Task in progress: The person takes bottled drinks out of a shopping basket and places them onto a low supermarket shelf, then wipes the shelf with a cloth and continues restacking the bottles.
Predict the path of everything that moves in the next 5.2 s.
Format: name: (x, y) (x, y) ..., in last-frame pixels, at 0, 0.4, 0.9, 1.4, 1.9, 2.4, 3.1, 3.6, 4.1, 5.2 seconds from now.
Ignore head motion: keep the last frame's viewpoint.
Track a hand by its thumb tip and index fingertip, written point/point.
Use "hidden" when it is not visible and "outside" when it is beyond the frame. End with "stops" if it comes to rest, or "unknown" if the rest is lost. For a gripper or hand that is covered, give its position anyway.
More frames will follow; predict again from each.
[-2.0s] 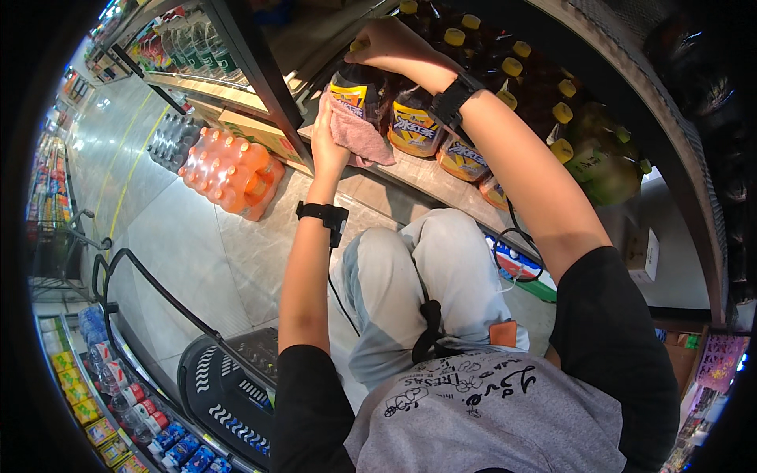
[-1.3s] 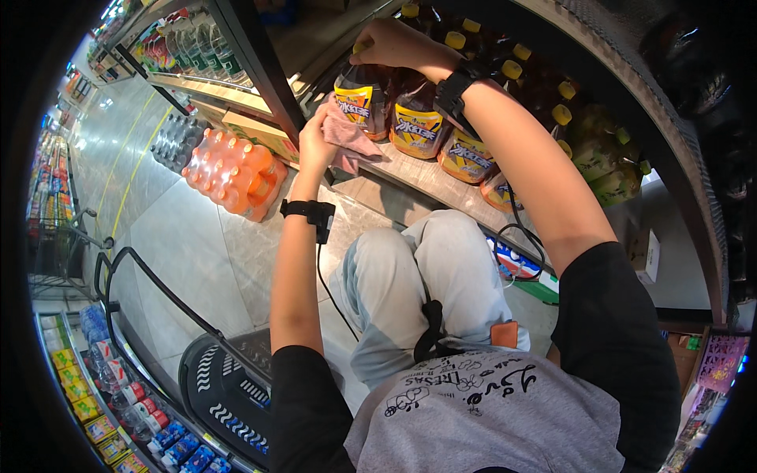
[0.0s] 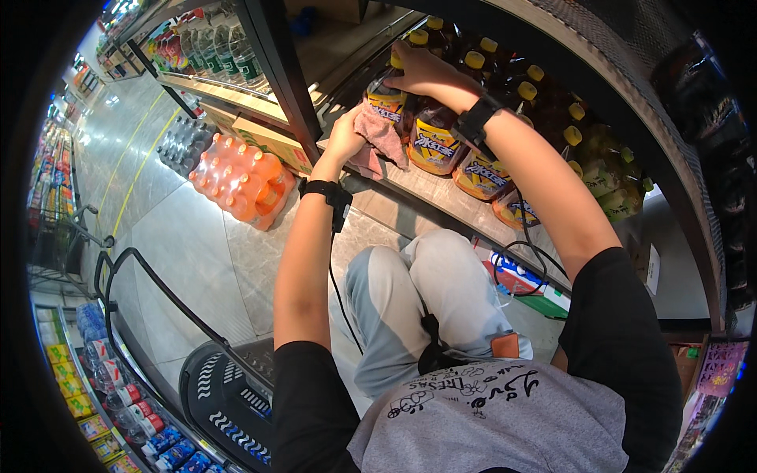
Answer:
pink cloth: (378, 138) (374, 142) (343, 147) (529, 288) (629, 267) (612, 258) stops
iced tea bottle with yellow cap: (388, 99) (387, 103) (391, 119) (391, 119) (391, 119) (393, 109) (394, 110) (401, 139) stops
purple-labeled drink bottle: hidden hidden hidden hidden hidden hidden hidden (316, 452) (316, 452) (318, 434)
left hand: (365, 129)/(372, 102) (367, 132)/(372, 109) (340, 130)/(329, 114) (563, 372)/(556, 307) (425, 419)/(414, 396) (449, 76)/(408, 57) (446, 77)/(428, 70) (114, 385)/(118, 337) (281, 439)/(283, 441) (288, 425)/(292, 429)
right hand: (382, 74)/(393, 52) (381, 75)/(397, 60) (382, 101)/(386, 51) (557, 343)/(572, 296) (624, 287)/(645, 265) (612, 288)/(628, 265) (555, 218)/(588, 185) (554, 269)/(598, 244) (540, 330)/(598, 308) (500, 353)/(551, 326)

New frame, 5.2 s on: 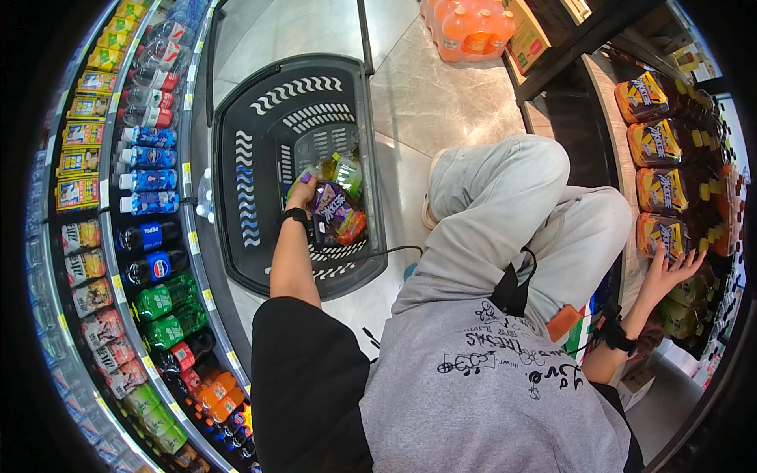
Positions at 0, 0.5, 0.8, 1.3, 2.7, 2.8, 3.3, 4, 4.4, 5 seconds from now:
iced tea bottle with yellow cap: hidden (343, 223) (332, 222) (350, 208) (716, 266) (715, 263) (718, 245) (715, 284) (719, 273) (719, 272)
purple-labeled drink bottle: (335, 210) (347, 171) (347, 171) (347, 171) hidden hidden hidden hidden hidden hidden
green tea bottle: (345, 175) (320, 185) (307, 180) (307, 180) hidden hidden hidden hidden hidden hidden
left hand: (318, 175)/(311, 186) (330, 142)/(333, 145) (316, 210)/(312, 197) (335, 230)/(331, 199) (673, 301)/(681, 239) (674, 293)/(681, 239) (680, 258)/(688, 211) (676, 313)/(688, 263) (680, 297)/(689, 246) (676, 291)/(686, 234)
right hand: (664, 240)/(699, 251) (662, 238)/(696, 242) (662, 236)/(696, 239) (676, 238)/(707, 246) (685, 290)/(706, 246) (684, 285)/(703, 242) (687, 273)/(697, 237) (706, 322)/(701, 244) (698, 301)/(719, 253) (696, 294)/(715, 254)

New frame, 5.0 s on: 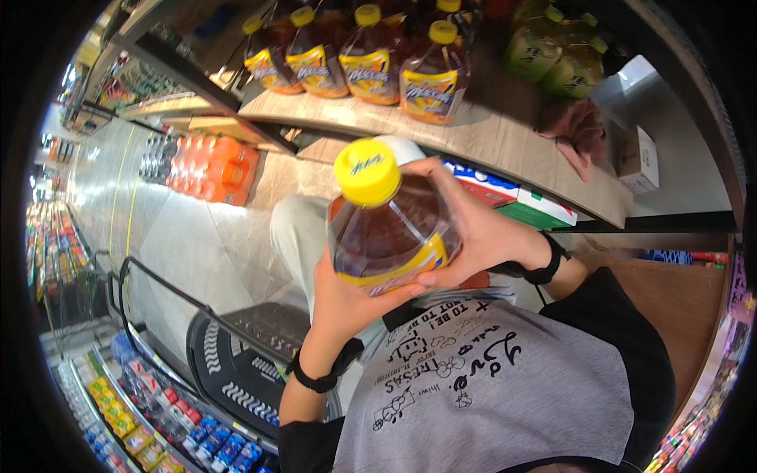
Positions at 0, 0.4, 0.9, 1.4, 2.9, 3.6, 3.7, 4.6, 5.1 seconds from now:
iced tea bottle with yellow cap: (390, 228) (414, 212) (348, 154) (256, 116) (284, 64) (284, 63) (285, 62) (292, 60) (300, 56)
iced tea bottle with yellow cap: (315, 58) (315, 58) (315, 58) (315, 58) (306, 21) (303, 16) (305, 15) (301, 10) (300, 0)
left hand: (418, 287)/(365, 217) (433, 249)/(380, 171) (365, 201)/(301, 134) (297, 131)/(215, 114) (298, 79)/(253, 58) (303, 89)/(255, 58) (304, 91)/(262, 63) (309, 80)/(271, 65) (326, 85)/(292, 76)
right hand: (419, 282)/(397, 175) (444, 267)/(441, 150) (360, 204)/(367, 87) (252, 152)/(270, 71) (287, 82)/(288, 36) (297, 72)/(292, 32) (297, 67)/(293, 32) (301, 66)/(296, 26) (299, 59)/(297, 25)

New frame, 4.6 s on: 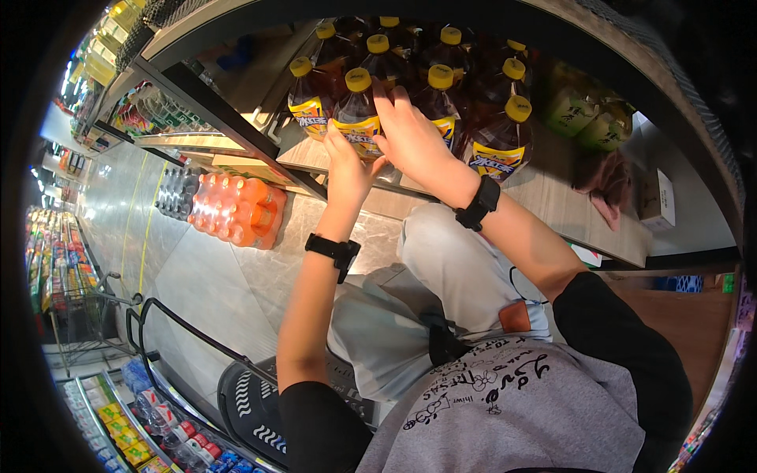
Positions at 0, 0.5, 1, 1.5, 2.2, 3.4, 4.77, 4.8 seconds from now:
iced tea bottle with yellow cap: (310, 103) (310, 103) (310, 103) (312, 98) (313, 106) (323, 92) stops
iced tea bottle with yellow cap: (357, 116) (361, 110) (364, 105) (370, 101) (370, 101) (370, 101) (393, 95) (387, 96)
left hand: (385, 147)/(338, 122) (395, 149)/(357, 135) (396, 147)/(354, 143) (338, 89)/(282, 76) (322, 75)/(313, 71) (345, 42)/(321, 21) (400, 47)/(370, 21) (413, 48)/(389, 24)
right hand: (383, 134)/(380, 87) (376, 123)/(374, 81) (414, 88)/(404, 44) (428, 120)/(420, 64) (435, 114)/(418, 69) (447, 112)/(445, 42) (448, 118)/(448, 53) (447, 117)/(446, 51)

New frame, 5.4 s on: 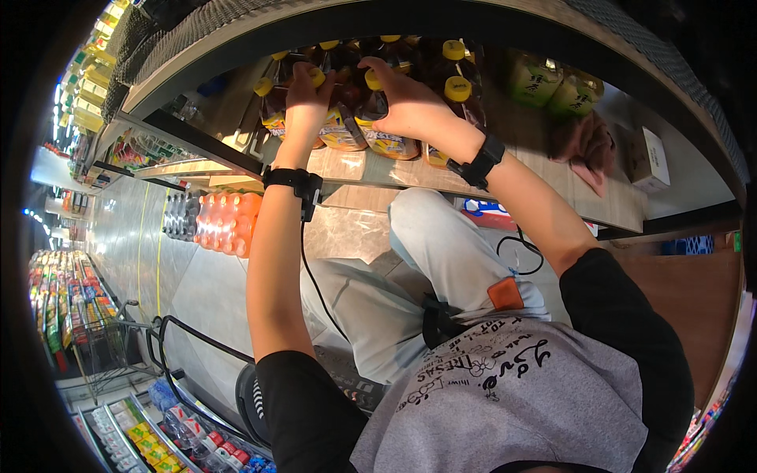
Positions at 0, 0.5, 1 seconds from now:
pink cloth: (585, 148) (585, 148) (551, 170)
left hand: (334, 72)/(311, 67) (313, 114)/(305, 92) (426, 264)/(407, 211)
right hand: (373, 124)/(361, 64) (588, 119)/(583, 108) (570, 187)/(577, 154)

